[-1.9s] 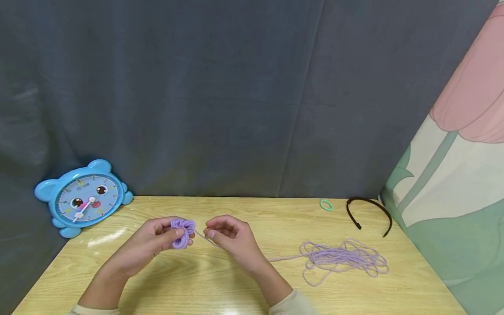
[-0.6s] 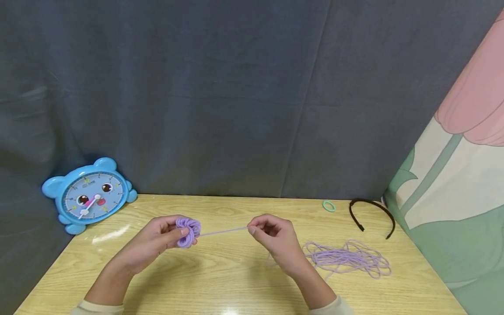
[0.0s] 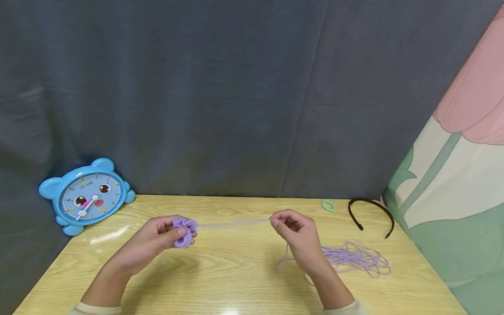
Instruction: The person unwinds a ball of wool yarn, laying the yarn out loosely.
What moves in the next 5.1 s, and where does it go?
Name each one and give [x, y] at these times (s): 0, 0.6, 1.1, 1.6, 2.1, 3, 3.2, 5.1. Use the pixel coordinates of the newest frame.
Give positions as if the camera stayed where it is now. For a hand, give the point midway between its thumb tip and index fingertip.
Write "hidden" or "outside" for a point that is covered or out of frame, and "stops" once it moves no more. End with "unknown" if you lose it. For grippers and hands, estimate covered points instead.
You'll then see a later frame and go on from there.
purple wool yarn ball: [185, 232] [183, 230] [182, 230] [181, 230] [180, 229] [177, 227] [177, 227] [164, 221]
left hand: [196, 229] [193, 227] [192, 227] [192, 227] [189, 225] [187, 224] [186, 224] [176, 218]
right hand: [278, 223] [301, 212] [318, 205] [336, 200] [355, 196] [383, 195] [389, 196] [480, 212]

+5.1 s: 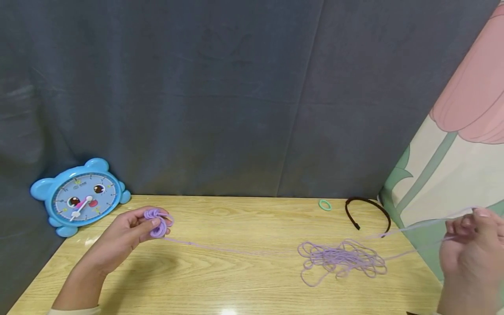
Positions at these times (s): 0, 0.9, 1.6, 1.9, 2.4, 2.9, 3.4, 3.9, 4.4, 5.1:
purple wool yarn ball: [157, 222] [162, 225] [165, 227] [164, 227] [163, 226] [159, 224] [165, 227] [164, 228] [166, 228] [166, 233]
right hand: [475, 211] [399, 199] [240, 229] [211, 242] [193, 263] [230, 250] [264, 227] [293, 212] [317, 203] [335, 199]

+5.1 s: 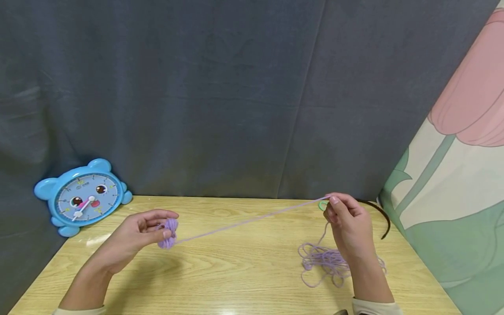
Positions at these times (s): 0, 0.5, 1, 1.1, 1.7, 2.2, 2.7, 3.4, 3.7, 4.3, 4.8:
purple wool yarn ball: [169, 233] [168, 231] [170, 235] [172, 233] [170, 224] [164, 220] [160, 219] [154, 214] stops
left hand: [179, 226] [176, 224] [177, 230] [177, 231] [176, 220] [172, 218] [167, 216] [162, 211] stops
right hand: [335, 200] [358, 197] [369, 196] [370, 195] [374, 195] [379, 195] [402, 197] [446, 206] [454, 207] [413, 216] [382, 212]

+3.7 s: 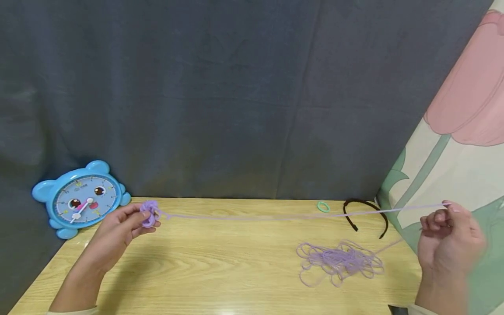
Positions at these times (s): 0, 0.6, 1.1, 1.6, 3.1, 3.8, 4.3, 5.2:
purple wool yarn ball: [150, 214] [149, 214] [152, 215] [151, 216] [160, 218] [161, 219] [160, 219] [156, 220]
left hand: [157, 211] [157, 212] [160, 213] [160, 214] [169, 217] stops
right hand: [450, 205] [411, 215] [379, 211] [301, 199] [229, 224] [265, 218] [287, 207] [303, 201]

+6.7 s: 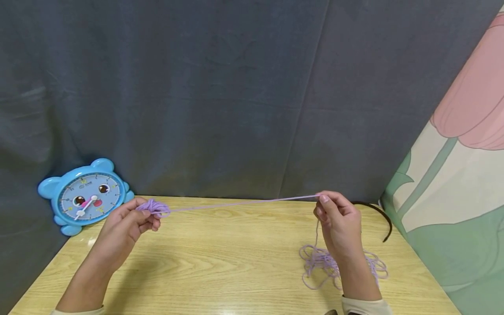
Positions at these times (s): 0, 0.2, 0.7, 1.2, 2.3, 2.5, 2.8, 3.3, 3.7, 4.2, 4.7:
purple wool yarn ball: [154, 208] [156, 205] [144, 200] [148, 204] [148, 208] [151, 210] [155, 211] [162, 210] [156, 209] [152, 204] [144, 201]
left hand: [158, 209] [157, 207] [161, 206] [157, 204] [150, 203] [151, 206] [159, 202] [161, 209] [165, 205] [154, 203] [146, 201]
right hand: [325, 197] [326, 197] [328, 197] [338, 195] [384, 194] [390, 198] [395, 200] [396, 201] [410, 201] [423, 202] [448, 207]

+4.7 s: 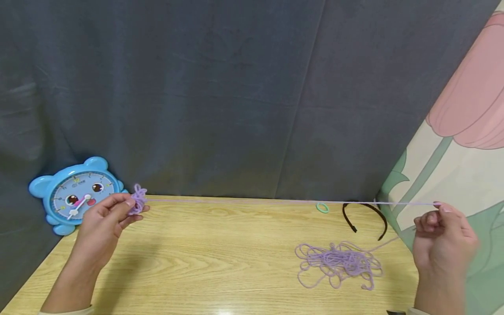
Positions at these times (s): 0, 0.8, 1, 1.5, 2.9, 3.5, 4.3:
purple wool yarn ball: [138, 200] [130, 197] [129, 197] [133, 199] [150, 207] [163, 212] [176, 218]
left hand: [141, 201] [132, 200] [132, 200] [135, 201] [152, 206] [163, 211] [177, 218]
right hand: [443, 205] [475, 216] [472, 215] [407, 213] [246, 212] [189, 221] [243, 217]

